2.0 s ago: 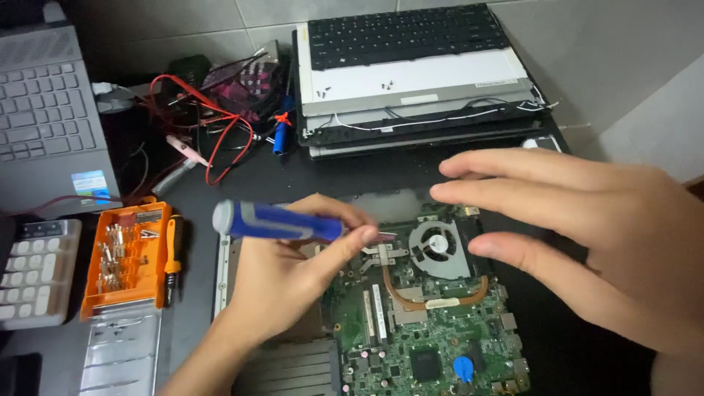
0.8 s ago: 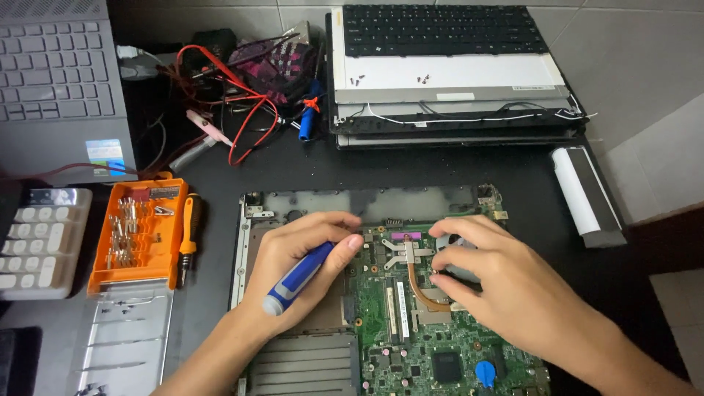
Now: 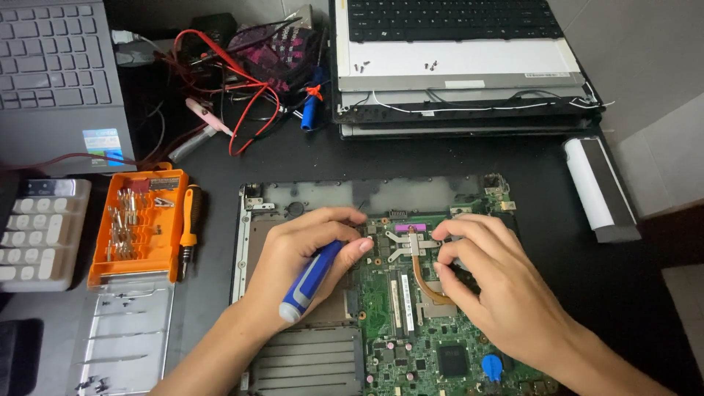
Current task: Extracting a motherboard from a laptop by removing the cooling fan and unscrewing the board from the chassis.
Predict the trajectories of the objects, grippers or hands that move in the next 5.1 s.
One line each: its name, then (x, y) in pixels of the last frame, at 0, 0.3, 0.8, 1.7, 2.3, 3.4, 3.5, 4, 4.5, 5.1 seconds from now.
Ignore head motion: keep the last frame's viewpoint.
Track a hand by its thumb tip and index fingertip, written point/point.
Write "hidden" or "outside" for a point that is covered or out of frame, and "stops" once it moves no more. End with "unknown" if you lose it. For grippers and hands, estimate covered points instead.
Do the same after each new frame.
cooling fan with copper heat pipe: (449, 253) (449, 253) (449, 253) (449, 253) (449, 253) (449, 253) (449, 253) (449, 253) (449, 253) (472, 254)
right hand: (440, 270)/(446, 276) (439, 269)/(442, 269) (441, 261)/(444, 262) outside/(482, 390) (487, 395)/(482, 394) (500, 388)/(488, 395) (491, 389)/outside (491, 370)/(490, 344) (478, 290)/(444, 214) (476, 285)/(443, 222)

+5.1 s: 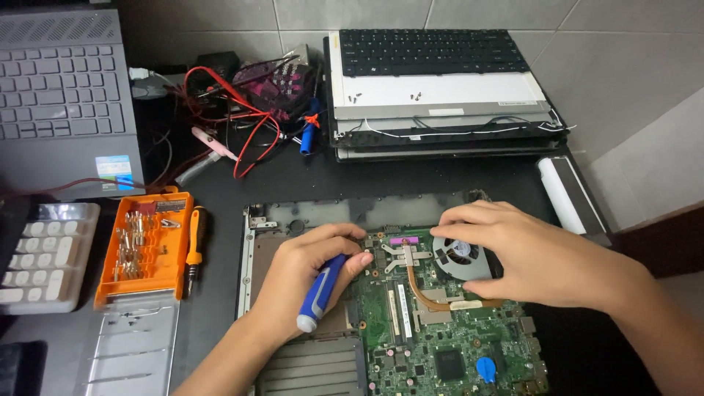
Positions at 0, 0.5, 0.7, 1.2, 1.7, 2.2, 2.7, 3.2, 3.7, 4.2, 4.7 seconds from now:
blue and grey screwdriver: (322, 288) (322, 290) (323, 290) (328, 288) (331, 283) (332, 283) (281, 267) (256, 240) (258, 238) stops
cooling fan with copper heat pipe: (460, 259) (461, 255) (469, 245) (524, 121) (487, 57) (480, 58) (491, 63) stops
green laptop motherboard: (442, 322) (442, 322) (442, 322) (442, 322) (442, 322) (442, 322) (442, 322) (442, 322) (442, 322) (442, 322) (439, 297)
left hand: (368, 259)/(362, 261) (368, 259)/(362, 261) (369, 258)/(360, 262) (369, 258)/(360, 268) (369, 257)/(360, 265) (369, 257)/(360, 265) (341, 237)/(342, 232) (309, 221)/(302, 222) (286, 209)/(299, 219) (288, 209)/(305, 219) (286, 205)/(304, 213)
right hand: (465, 291)/(432, 234) (466, 285)/(429, 232) (466, 280)/(437, 213) (500, 135)/(515, 97) (473, 63)/(501, 61) (461, 58)/(500, 55) (470, 123)/(468, 95) (440, 223)/(421, 196) (493, 200)/(474, 192) (489, 204)/(478, 193) (487, 225)/(479, 214)

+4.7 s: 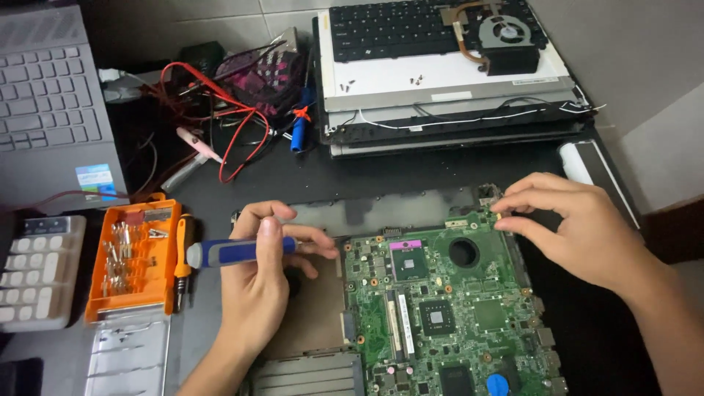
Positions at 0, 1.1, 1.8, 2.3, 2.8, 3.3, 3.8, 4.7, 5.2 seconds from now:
blue and grey screwdriver: (240, 252) (242, 252) (244, 254) (242, 254) (244, 253) (246, 252) (234, 271) (341, 366) (210, 294)
green laptop motherboard: (443, 314) (446, 312) (457, 314) (450, 315) (451, 315) (456, 313) (483, 300) hidden (415, 260)
left hand: (268, 219)/(291, 225) (268, 219)/(292, 223) (272, 220)/(294, 223) (272, 220)/(294, 223) (272, 220)/(294, 224) (273, 219)/(294, 223) (278, 223)/(323, 249) (606, 389)/(468, 188) (320, 201)/(349, 229)
right hand: (500, 226)/(491, 213) (509, 215)/(500, 213) (507, 215)/(497, 187) (504, 215)/(491, 204) (504, 213)/(492, 200) (510, 211)/(495, 197) (549, 183)/(534, 163) outside outside

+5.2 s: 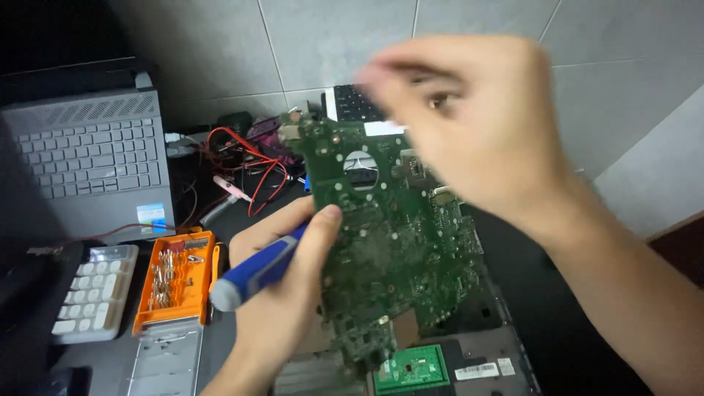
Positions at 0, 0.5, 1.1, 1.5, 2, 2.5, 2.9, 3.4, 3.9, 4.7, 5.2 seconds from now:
blue and grey screwdriver: (264, 267) (286, 231) (264, 241) (259, 247) (250, 250) (243, 239) (242, 243) (248, 243) (236, 245) (284, 247) (286, 234)
green laptop motherboard: (391, 242) (397, 227) (409, 212) (407, 208) (406, 208) (406, 208) (407, 210) (410, 212) (412, 207) (403, 174) (395, 193)
left hand: (333, 209)/(350, 229) (340, 202)/(348, 217) (298, 204)/(315, 203) (290, 204)/(314, 211) (291, 206)/(294, 252) (283, 206)/(298, 217) (281, 204)/(301, 225) (288, 207)/(304, 229) (271, 203)/(293, 224) (332, 211)/(342, 213) (333, 209)/(338, 216)
right hand: (363, 78)/(363, 59) (458, 205)/(452, 222) (463, 187)/(454, 192) (453, 185)/(450, 186) (462, 185)/(470, 178) (468, 164)/(466, 159) (466, 173)/(472, 187) (461, 187)/(459, 193) (469, 177)/(473, 187) (457, 230)/(447, 222) (471, 238)/(454, 246)

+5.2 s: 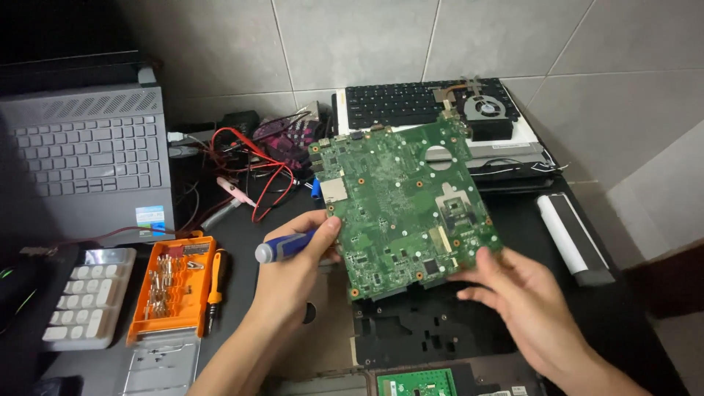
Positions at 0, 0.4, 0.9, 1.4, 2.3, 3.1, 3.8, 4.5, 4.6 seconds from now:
blue and grey screwdriver: (286, 246) (307, 226) (321, 242) (334, 254) (345, 292) (360, 246) (360, 254) (364, 274) (366, 276)
green laptop motherboard: (403, 206) (413, 213) (414, 217) (412, 219) (403, 208) stops
left hand: (337, 221)/(343, 228) (349, 213)/(351, 230) (349, 220)/(352, 221) (349, 226)/(346, 228) (390, 301)/(353, 305) (359, 282)/(369, 283) (350, 273)/(349, 294) (342, 250)/(342, 263) (347, 254)/(344, 281)
right hand: (481, 256)/(463, 263) (481, 247)/(476, 245) (478, 251)/(478, 246) (475, 254)/(476, 252) (344, 314)/(340, 279) (342, 261)/(355, 229) (333, 280)/(360, 255) (342, 301)/(370, 275) (345, 303)/(368, 274)

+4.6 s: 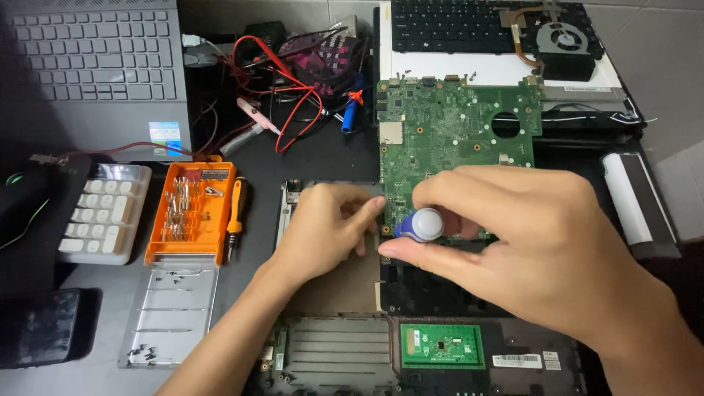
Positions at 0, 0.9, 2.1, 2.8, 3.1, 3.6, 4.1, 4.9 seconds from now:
blue and grey screwdriver: (421, 225) (430, 228) (421, 224) (412, 213) (413, 217) (408, 203) (392, 186) (396, 187)
left hand: (383, 200)/(376, 229) (390, 212)/(375, 236) (414, 237)/(419, 229) (408, 233)/(405, 232) (405, 230)/(416, 235) (412, 237)/(401, 234) (407, 230)/(393, 230) (410, 233)/(400, 232)
right hand: (391, 254)/(424, 223) (442, 246)/(416, 224) (420, 241)/(407, 214) (413, 222)/(405, 191) (468, 201)/(408, 191) (487, 174)/(435, 134) (429, 221)/(425, 232) (440, 205)/(425, 165)

